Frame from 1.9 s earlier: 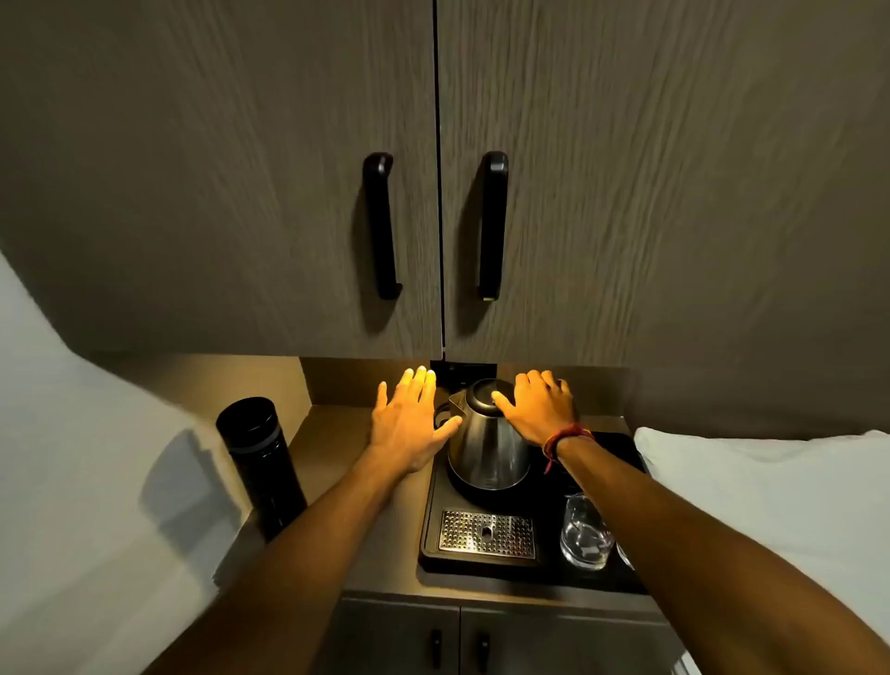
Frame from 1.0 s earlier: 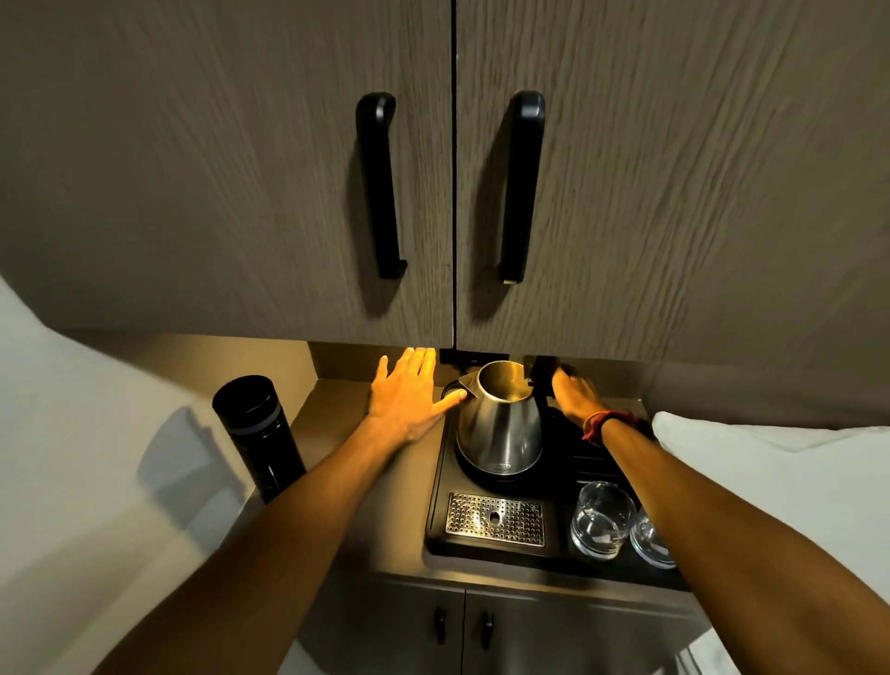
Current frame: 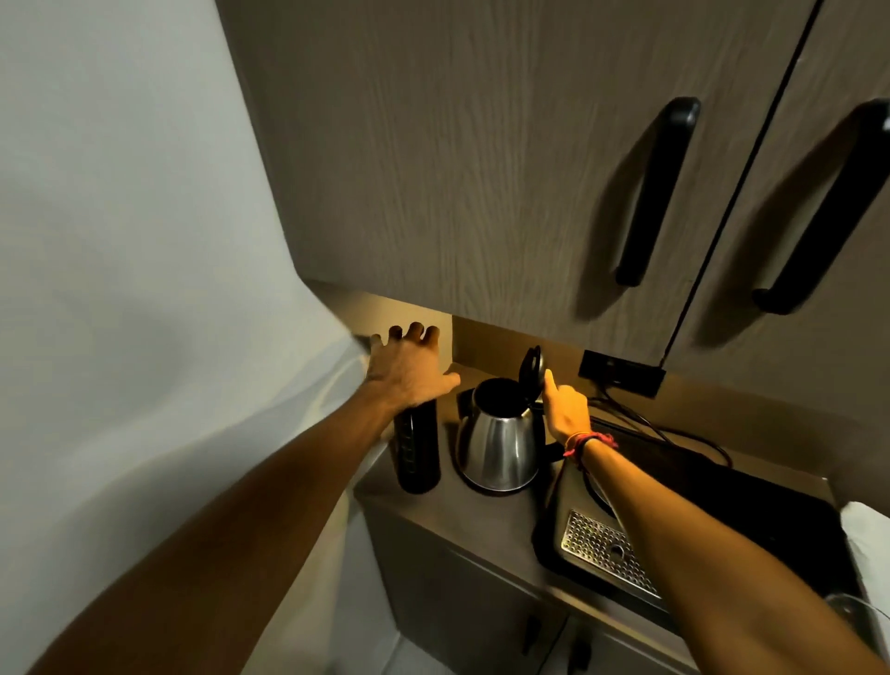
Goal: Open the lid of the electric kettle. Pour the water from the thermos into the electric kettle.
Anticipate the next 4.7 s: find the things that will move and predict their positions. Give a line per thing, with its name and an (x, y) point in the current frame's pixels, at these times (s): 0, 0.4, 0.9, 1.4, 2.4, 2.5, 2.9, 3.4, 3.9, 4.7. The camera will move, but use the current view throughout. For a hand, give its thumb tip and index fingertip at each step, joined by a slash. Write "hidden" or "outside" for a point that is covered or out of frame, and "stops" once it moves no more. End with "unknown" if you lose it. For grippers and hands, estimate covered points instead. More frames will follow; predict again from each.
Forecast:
black thermos bottle: (414, 430) (414, 430) (414, 430) (414, 430) (412, 421) (409, 422) (401, 424) (397, 416) (398, 410) (427, 429)
round black thermos cap: (410, 355) (414, 357) (506, 517) stops
left hand: (453, 378)/(428, 337) (439, 362)/(402, 333) (525, 541)/(504, 491) (508, 420)/(482, 392) (467, 428)/(434, 386) (470, 428)/(438, 387) (460, 434)/(444, 393) (453, 427)/(444, 387) (454, 421)/(445, 384) (478, 405)/(447, 376)
right hand: (543, 374)/(541, 399) (532, 380)/(537, 413) (535, 394)/(542, 375) (537, 406)/(537, 371) (536, 397)/(537, 376) stops

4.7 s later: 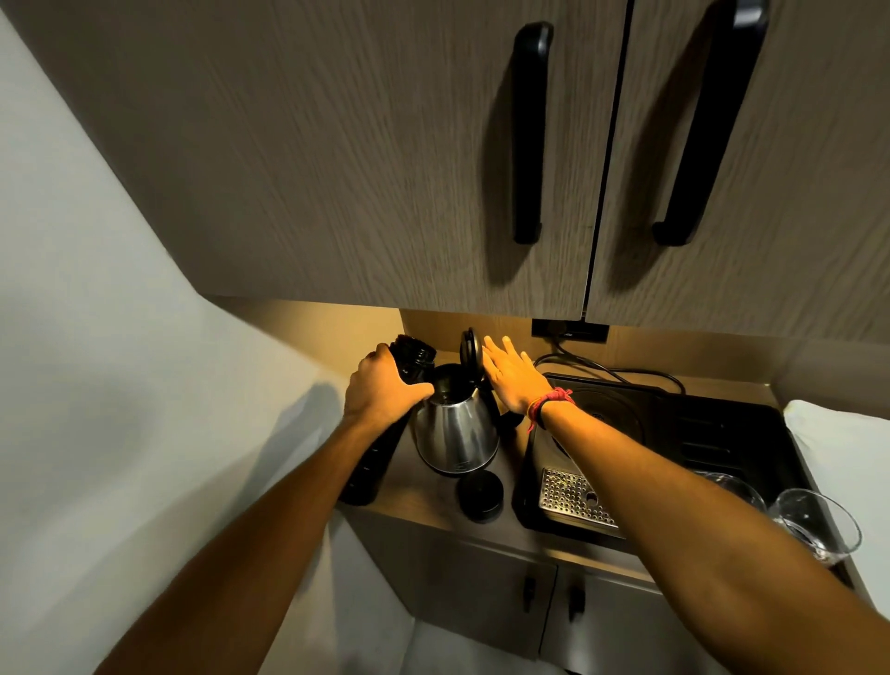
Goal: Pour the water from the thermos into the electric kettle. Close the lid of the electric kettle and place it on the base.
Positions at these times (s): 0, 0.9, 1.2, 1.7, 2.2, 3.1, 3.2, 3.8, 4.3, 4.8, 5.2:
stainless steel electric kettle: (455, 422) (455, 422) (455, 422) (455, 422) (455, 422) (455, 422) (455, 422) (459, 422) (463, 421) (524, 385) (608, 398)
round black thermos cap: (480, 494) (480, 494) (480, 494) (480, 494) (428, 456) (350, 360) stops
left hand: (431, 388)/(395, 365) (395, 376)/(345, 343) (458, 433)/(439, 369) (449, 477)/(426, 412) (399, 482)/(361, 455) (386, 404)/(350, 386) (387, 405)/(350, 386) (477, 419)/(440, 366) (482, 424)/(442, 368) (551, 388)/(510, 325) (642, 398)/(596, 330)
right hand: (490, 373)/(483, 349) (437, 381)/(441, 354) (448, 385)/(450, 356) (451, 461)/(461, 436) (409, 478)/(411, 430) (333, 389)/(334, 350) (331, 390)/(336, 347) (471, 396)/(480, 370) (493, 384)/(490, 375) (591, 358)/(595, 363) (668, 370)/(655, 354)

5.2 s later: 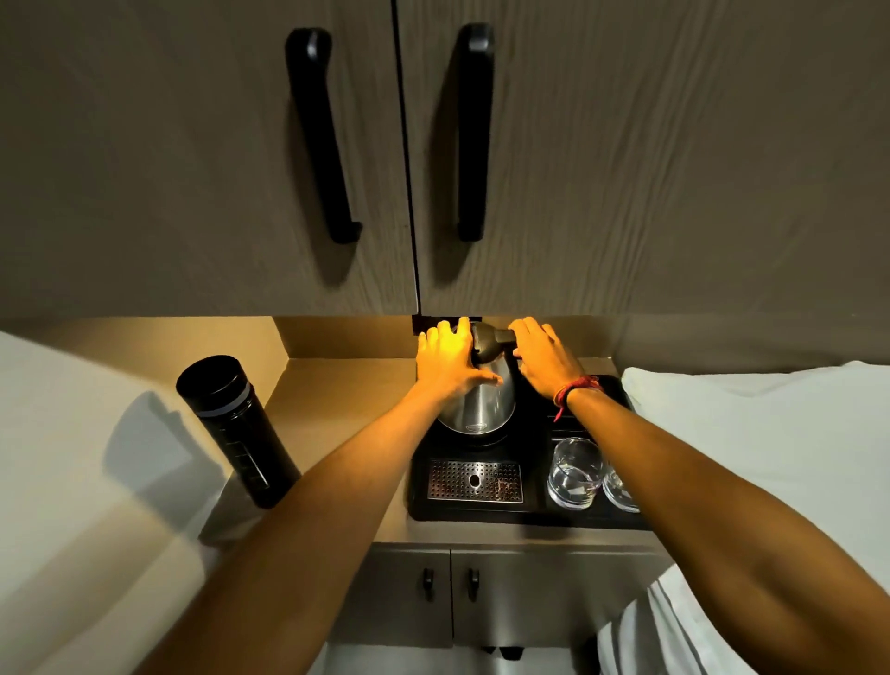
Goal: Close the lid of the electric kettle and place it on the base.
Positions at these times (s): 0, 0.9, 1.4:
left hand: (504, 380)/(463, 323) (502, 385)/(472, 320) (489, 395)/(454, 333)
right hand: (525, 353)/(513, 340) (527, 357)/(520, 345) (519, 388)/(539, 337)

